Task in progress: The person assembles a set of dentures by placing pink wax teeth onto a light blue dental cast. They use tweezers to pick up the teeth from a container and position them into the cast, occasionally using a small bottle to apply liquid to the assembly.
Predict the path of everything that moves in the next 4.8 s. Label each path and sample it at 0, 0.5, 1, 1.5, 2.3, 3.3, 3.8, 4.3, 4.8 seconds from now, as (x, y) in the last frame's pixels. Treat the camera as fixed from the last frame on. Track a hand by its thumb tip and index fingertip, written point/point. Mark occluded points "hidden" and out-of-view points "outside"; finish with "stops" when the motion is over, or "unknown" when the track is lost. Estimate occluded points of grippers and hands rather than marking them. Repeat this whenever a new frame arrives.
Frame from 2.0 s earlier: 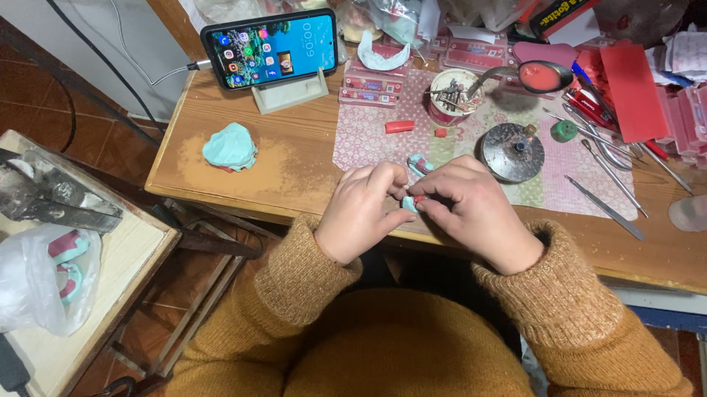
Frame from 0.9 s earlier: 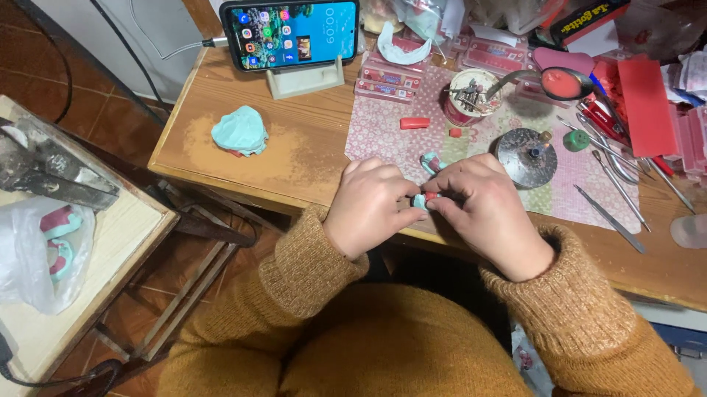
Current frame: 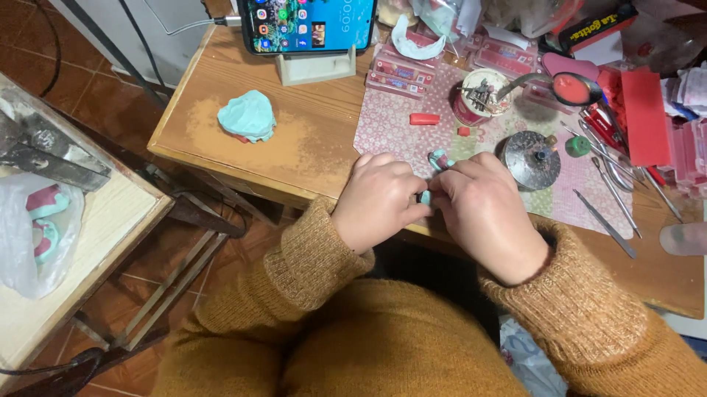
light blue horseshoe dental cast: (433, 180) (441, 180) (440, 180) (439, 180) (437, 197) (475, 183) stops
small red wax piece: (464, 131) (464, 131) (464, 131) (464, 131) (464, 131) (464, 131) (472, 142) (482, 154) (493, 168)
metal wax carving tool: (615, 195) (615, 195) (615, 195) (615, 195) (615, 195) (615, 195) (608, 195) (590, 204) (567, 215)
left hand: (427, 211)/(418, 194) (429, 213)/(421, 197) (427, 214)/(421, 194) (429, 215)/(423, 194) (398, 193)/(411, 173) (466, 172)/(483, 133) (457, 145)/(447, 140) (498, 135)/(500, 120) (510, 183)/(520, 163)
right hand: (441, 199)/(439, 192) (447, 204)/(446, 187) (441, 201)/(443, 193) (439, 200)/(439, 191) (466, 221)/(471, 189) (508, 217)/(530, 227) (646, 222)/(655, 215) (647, 223)/(656, 210) (563, 199)/(581, 195)

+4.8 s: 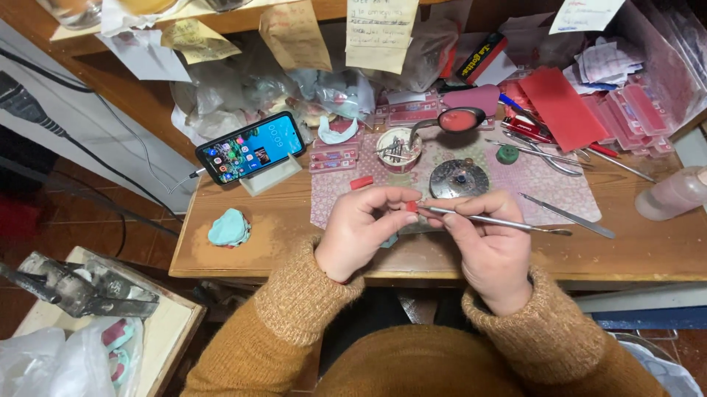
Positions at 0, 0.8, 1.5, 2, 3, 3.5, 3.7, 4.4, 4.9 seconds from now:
small red wax piece: (411, 206) (415, 207) (462, 174) (469, 175) (468, 171) (460, 185) (417, 193) (402, 204) (393, 208)
metal wax carving tool: (492, 221) (486, 225) (523, 194) (532, 188) (525, 189) (523, 192) (477, 202) (456, 209) (451, 219)
left hand: (410, 218)/(415, 199) (414, 219)/(418, 192) (367, 181)/(360, 177) (365, 180)/(350, 189) (363, 180)/(348, 189) (361, 179)/(349, 189) (370, 193)/(369, 183) (396, 221)/(395, 183) (393, 220)/(392, 199)
right hand: (452, 217)/(462, 208) (451, 219)/(456, 214) (496, 187)/(503, 185) (506, 179)/(513, 186) (504, 185)/(510, 179) (507, 184)/(510, 193) (461, 201)/(468, 197) (444, 212)/(453, 205) (436, 223)/(445, 223)

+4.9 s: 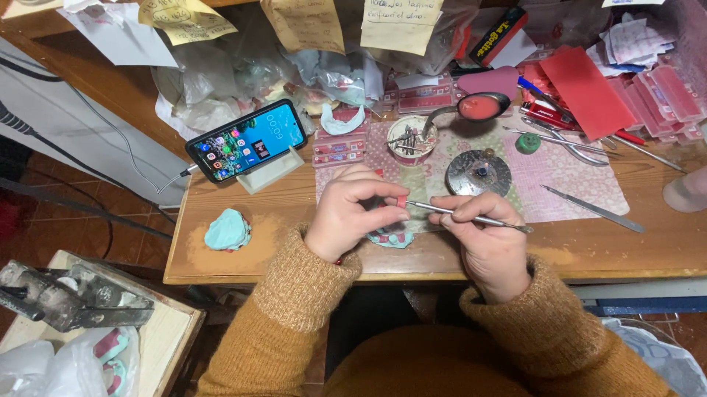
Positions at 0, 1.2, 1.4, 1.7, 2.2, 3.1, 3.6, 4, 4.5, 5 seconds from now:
small red wax piece: (401, 202) (390, 197) (397, 204) hidden hidden (407, 213) (409, 225) (408, 227) (452, 195) (492, 166)
metal wax carving tool: (467, 216) (567, 178) stops
left hand: (404, 218)/(402, 195) (395, 207)/(385, 195) (402, 213)/(393, 200) (402, 222)/(395, 207) (403, 221)/(397, 210) (403, 224)/(405, 211) (408, 243)/(409, 230) (411, 244)/(411, 231) (409, 249)/(409, 233) (377, 254)/(373, 172)
right hand: (449, 219)/(459, 219) (499, 204)/(499, 194) (416, 217)/(403, 204) (415, 211)/(403, 206) (416, 211)/(405, 211) (427, 216)/(422, 196) (413, 242)/(410, 226) (416, 238)/(410, 226) (411, 242)/(408, 228) (491, 174)/(496, 160)

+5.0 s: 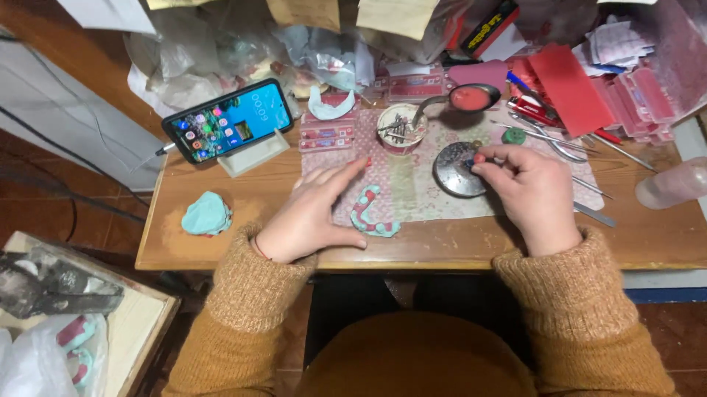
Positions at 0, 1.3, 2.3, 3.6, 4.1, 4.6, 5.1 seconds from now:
light blue horseshoe dental cast: (371, 216) (352, 216) (364, 215) (374, 219) (367, 218) (368, 206) (368, 206)
small red wax piece: (479, 159) (366, 225) (369, 225) hidden hidden hidden hidden
red wax stick: (366, 163) (366, 163) (366, 163) (366, 163) (366, 163) (356, 163) (375, 216)
left hand: (363, 243)/(363, 159) (370, 238)/(358, 216) (369, 238)/(359, 218) (358, 244)/(358, 173) (364, 244)/(336, 195) (353, 173)/(346, 160) (390, 221)/(383, 212)
right hand: (479, 167)/(484, 154) (386, 228)/(391, 216) (389, 229)/(387, 219) (407, 254)/(420, 235) (398, 240)/(400, 218) (425, 226)/(442, 234) (509, 214)/(534, 227)

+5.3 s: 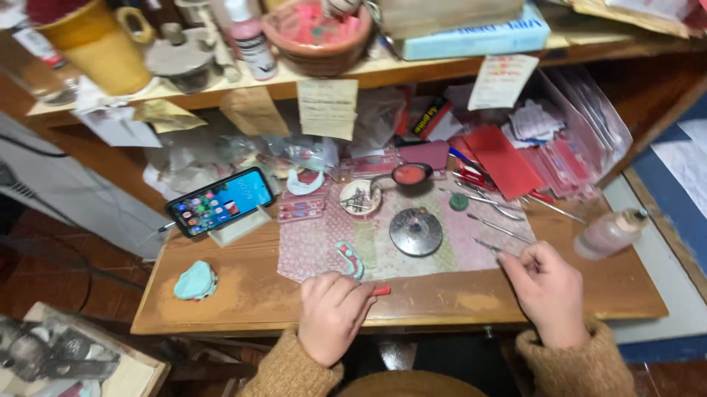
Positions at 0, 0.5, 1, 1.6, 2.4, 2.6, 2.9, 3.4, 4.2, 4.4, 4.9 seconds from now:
red wax stick: (380, 291) (378, 275) (378, 275) (378, 275) (378, 275) (378, 275) (378, 275) (378, 275) hidden hidden hidden
terracotta bowl of wax pieces: (318, 35) (318, 35) (318, 35) (318, 35) (318, 35) (318, 35) (343, 40) (320, 45) (369, 297) (377, 309) (377, 321)
small volleyball keychain: (341, 6) (341, 6) (341, 6) (341, 6) (341, 6) (341, 6) (341, 6) (344, 1) (398, 288) (406, 300) (405, 310)
left hand: (374, 300)/(370, 287) (290, 276)/(288, 266) (293, 288)/(284, 290) (288, 282)/(280, 273) (296, 245)/(282, 225) (320, 125)/(285, 66) (342, 79)/(317, 34) (325, 93)/(295, 52) (350, 346)/(335, 314) (332, 332)/(320, 301) (335, 310)/(342, 296)
right hand: (502, 257)/(521, 269) (512, 262)/(531, 270) (509, 268)/(519, 271) (497, 268)/(500, 264) (494, 254)/(500, 253) (496, 258)/(502, 254) (497, 259)/(502, 256) (500, 258)/(504, 255) (403, 322)/(404, 252) (403, 333)/(406, 263) (403, 342)/(401, 271)

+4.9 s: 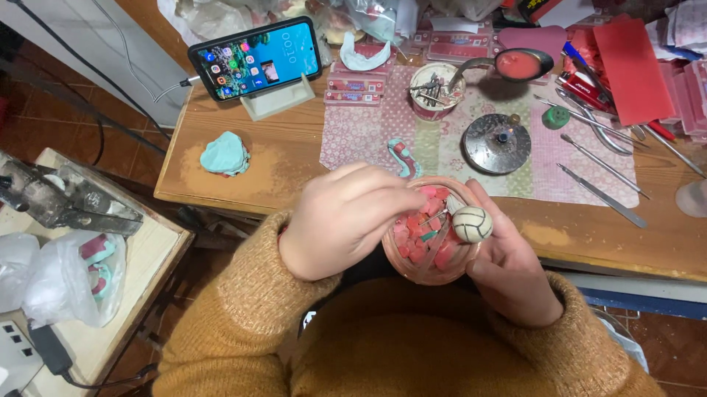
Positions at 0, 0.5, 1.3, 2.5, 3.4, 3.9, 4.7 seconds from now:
terracotta bowl of wax pieces: (433, 230) (444, 231) (446, 229) (446, 219) (443, 218) (441, 219) (444, 201)
small volleyball keychain: (472, 224) (475, 211) hidden hidden hidden hidden (439, 188)
left hand: (402, 213)/(419, 198) (425, 210)/(434, 203) (442, 234)/(453, 219) (454, 226)/(462, 206) (449, 229)/(454, 213) (447, 237)/(450, 220) (350, 150)/(345, 147)
right hand: (461, 258)/(468, 179) (478, 246)/(454, 175) (474, 245)/(463, 179) (471, 242)/(464, 179) (465, 242)/(461, 179) (459, 238)/(454, 181) (480, 233)/(479, 170)

